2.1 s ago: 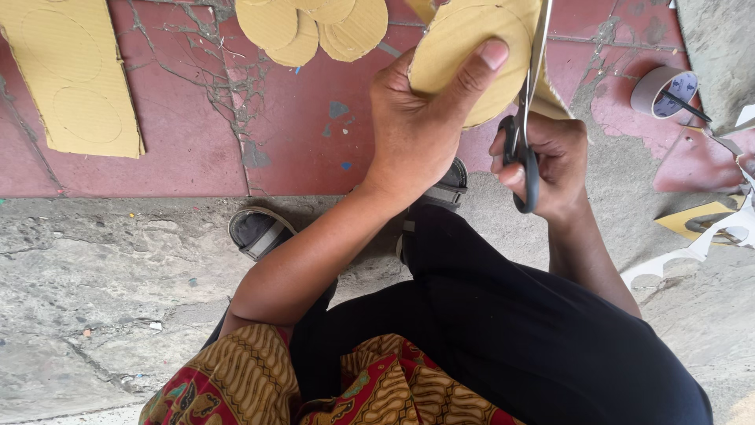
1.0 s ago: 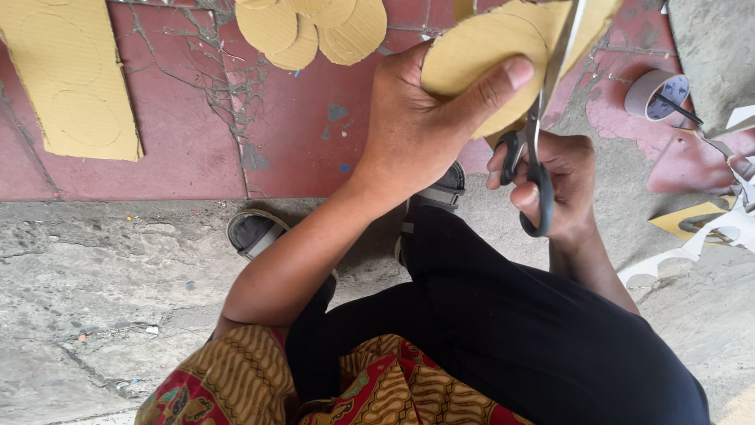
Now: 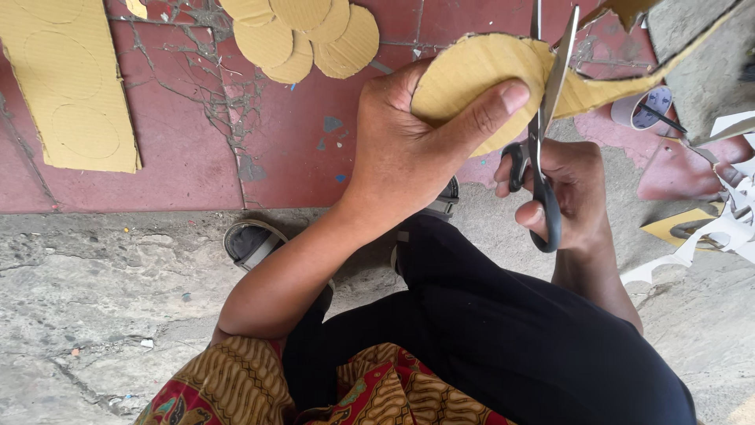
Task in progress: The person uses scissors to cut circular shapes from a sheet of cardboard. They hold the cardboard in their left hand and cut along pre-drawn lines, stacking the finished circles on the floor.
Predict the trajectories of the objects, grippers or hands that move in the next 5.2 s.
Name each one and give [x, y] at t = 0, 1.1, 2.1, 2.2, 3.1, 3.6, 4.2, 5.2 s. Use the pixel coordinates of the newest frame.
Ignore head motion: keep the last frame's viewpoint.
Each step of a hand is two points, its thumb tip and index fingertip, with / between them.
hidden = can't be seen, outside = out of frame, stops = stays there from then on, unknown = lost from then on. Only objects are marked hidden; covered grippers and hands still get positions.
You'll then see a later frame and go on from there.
black-handled scissors: [537, 136] [565, 147] [561, 100] [545, 100] [481, 60] [600, 68] [575, 74] [616, 60]
cardboard sheet with drawn circles and cut-outs: [602, 90] [651, 8] [433, 71] [433, 71] [454, 42] [547, 38] [474, 68] [462, 50]
cardboard circle: [479, 92] [509, 112] hidden hidden hidden outside outside hidden
left hand: [507, 104]/[501, 92] [545, 131]/[529, 95] unknown
right hand: [521, 217]/[505, 181] [558, 233]/[528, 189] [547, 124]/[531, 139] [526, 117]/[516, 137] [458, 96]/[488, 71] [542, 79]/[601, 39] [511, 110]/[539, 96] [548, 89]/[577, 74]

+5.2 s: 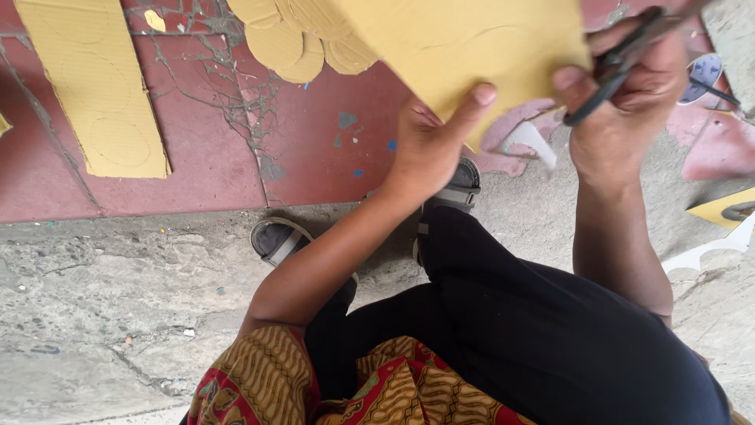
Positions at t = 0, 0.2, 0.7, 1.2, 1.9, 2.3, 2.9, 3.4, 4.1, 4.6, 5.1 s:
black-handled scissors: [643, 41] [635, 50] [488, 145] [495, 127] [492, 124] [501, 116] [507, 117] [528, 100] [533, 107] [531, 112] [528, 112]
cardboard sheet with drawn circles and cut-outs: [472, 41] [402, 27] [329, 20] [333, 39] [340, 49] [375, 36] [399, 35] [448, 25] [473, 23] [493, 19] [513, 25]
left hand: [494, 87]/[497, 89] [434, 53]/[440, 44] [391, 34]/[401, 25] [437, 71]/[440, 70] [440, 77]/[444, 72] [467, 67]/[472, 69] [461, 65]/[472, 67] [485, 65]/[493, 68] [486, 58]/[493, 55] [477, 83]/[477, 78] [467, 100]/[468, 87]
right hand: [567, 77]/[600, 59] [534, 114]/[569, 75] [481, 199]/[481, 186] [487, 194]/[473, 170] [477, 188]/[480, 175] [490, 179]/[479, 174] [489, 167]/[475, 148] [542, 177]/[498, 161] [520, 167]/[501, 154] [505, 177]/[504, 159] [509, 181]/[513, 163]

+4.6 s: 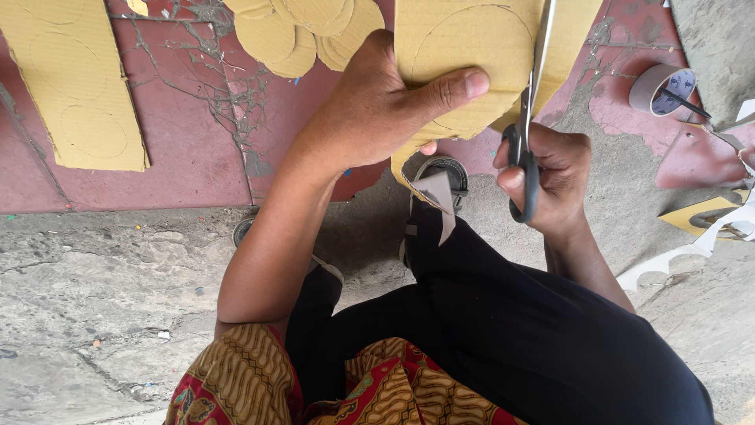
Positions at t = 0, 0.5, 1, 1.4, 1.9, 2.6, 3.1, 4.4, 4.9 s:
black-handled scissors: [526, 118] [523, 118] [555, 95] [532, 103] [506, 120] [526, 120] [535, 117] [523, 114] [522, 117]
cardboard sheet with drawn circles and cut-outs: [495, 24] [514, 31] [552, 19] [582, 27] [559, 30] [585, 30] [615, 54] [595, 62] [595, 80]
left hand: [479, 87]/[477, 82] [468, 103]/[468, 90] [524, 155]/[508, 178] [480, 92]/[462, 99] [485, 71]/[477, 61] [507, 79]/[493, 55] [512, 86]/[501, 63] [502, 68]/[491, 61] [508, 79]/[501, 66]
right hand: [501, 181]/[498, 163] [504, 186]/[506, 168] [532, 162]/[501, 146] [520, 189]/[494, 173] [506, 195]/[494, 185] [521, 189]/[501, 179] [541, 192]/[504, 176] [514, 180]/[490, 173] [535, 192]/[495, 172]

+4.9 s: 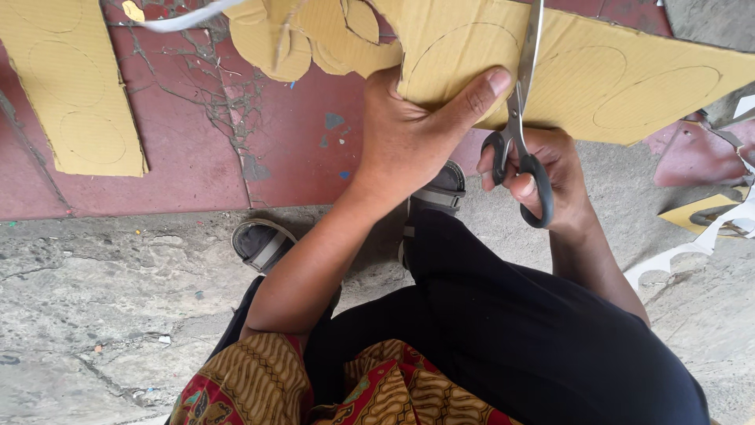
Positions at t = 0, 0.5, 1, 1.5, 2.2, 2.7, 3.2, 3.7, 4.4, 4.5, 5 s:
black-handled scissors: [514, 116] [512, 119] [514, 122] [519, 118] [518, 124] [515, 124] [500, 160] [485, 111] [502, 121] [501, 121] [505, 130]
cardboard sheet with drawn circles and cut-outs: [584, 77] [570, 98] [563, 112] [557, 105] [536, 47] [535, 35] outside outside [539, 26] [541, 34] outside
cardboard circle: [462, 73] [459, 77] [456, 86] [464, 67] [464, 89] [462, 77] [461, 103] [445, 64] [449, 71] [449, 73] [457, 96]
left hand: [498, 78]/[492, 65] [498, 92]/[480, 63] [485, 117]/[471, 68] [504, 73]/[503, 61] [490, 93]/[488, 79] [484, 76]/[488, 70] [487, 83]/[480, 51] [466, 36]/[466, 22] [481, 60]/[479, 48] [486, 69]/[484, 49] [488, 102]/[475, 75]
right hand: [528, 189]/[489, 171] [520, 191]/[485, 173] [506, 199]/[495, 172] [508, 185]/[491, 166] [512, 197]/[495, 169] [491, 182]/[493, 168] [480, 187]/[484, 179] [475, 156]/[470, 148] [480, 183]/[483, 166] [485, 188]/[479, 166] [491, 197]/[484, 175]

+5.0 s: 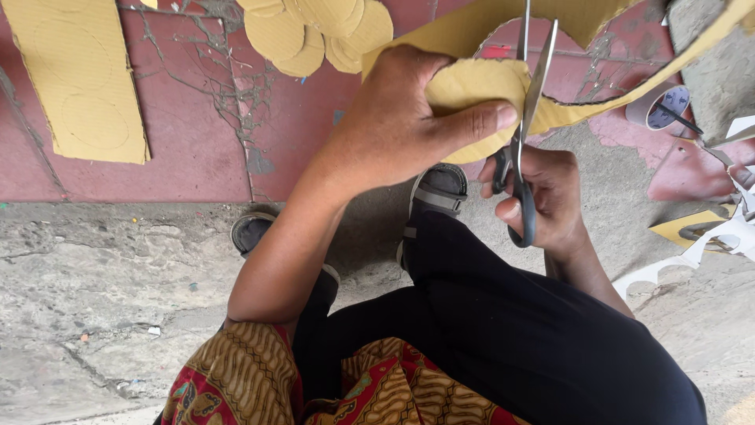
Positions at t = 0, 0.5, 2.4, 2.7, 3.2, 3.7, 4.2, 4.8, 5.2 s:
black-handled scissors: [517, 144] [526, 141] [605, 109] [666, 102] [579, 83] [630, 98] [488, 161] [507, 134] [511, 133]
cardboard sheet with drawn circles and cut-outs: [554, 18] [467, 39] [482, 67] [497, 76] [483, 87] [430, 50] [380, 37] [419, 40] [426, 44]
cardboard circle: [475, 109] [479, 108] [332, 5] stops
left hand: [507, 117]/[494, 88] [518, 95]/[513, 83] [475, 53]/[487, 16] [489, 54]/[481, 31] [498, 55]/[486, 0] [456, 56]/[457, 50] [428, 44]/[427, 44] [473, 74]/[473, 74] [486, 82]/[482, 78]
right hand: [501, 211]/[492, 187] [506, 202]/[503, 180] [587, 132]/[554, 134] [629, 123]/[605, 119] [529, 98]/[559, 95] [563, 125]/[583, 98] [479, 204]/[476, 195] [486, 186]/[488, 188] [486, 183]/[488, 184]

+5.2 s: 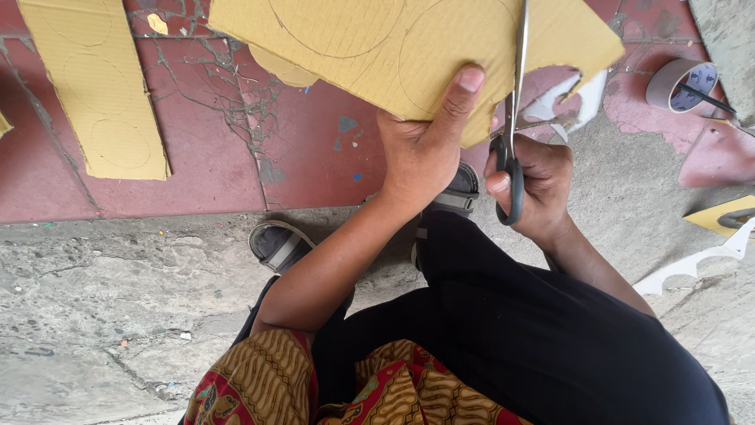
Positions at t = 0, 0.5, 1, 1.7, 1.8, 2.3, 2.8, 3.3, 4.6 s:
black-handled scissors: [510, 128] [515, 125] [522, 120] [533, 122] [534, 122] [533, 133] [532, 138] [552, 122] [531, 142]
cardboard sheet with drawn circles and cut-outs: [413, 47] [446, 48] [459, 44] [475, 47] [476, 47] [488, 46] [499, 47] [537, 46] [571, 63]
left hand: [474, 80]/[473, 76] [463, 63]/[465, 54] [463, 56]/[467, 54] [482, 65]/[485, 55] [482, 66]/[486, 54] [490, 78]/[487, 59] [485, 94]/[479, 62] [502, 85]/[484, 50] [466, 124]/[457, 68]
right hand: [484, 180]/[491, 181] [489, 174]/[499, 177] [511, 181]/[494, 178] [526, 196]/[502, 164] [522, 195]/[501, 166] [510, 197]/[507, 174] [513, 205]/[505, 182] [532, 189]/[515, 168] [525, 216]/[506, 187]

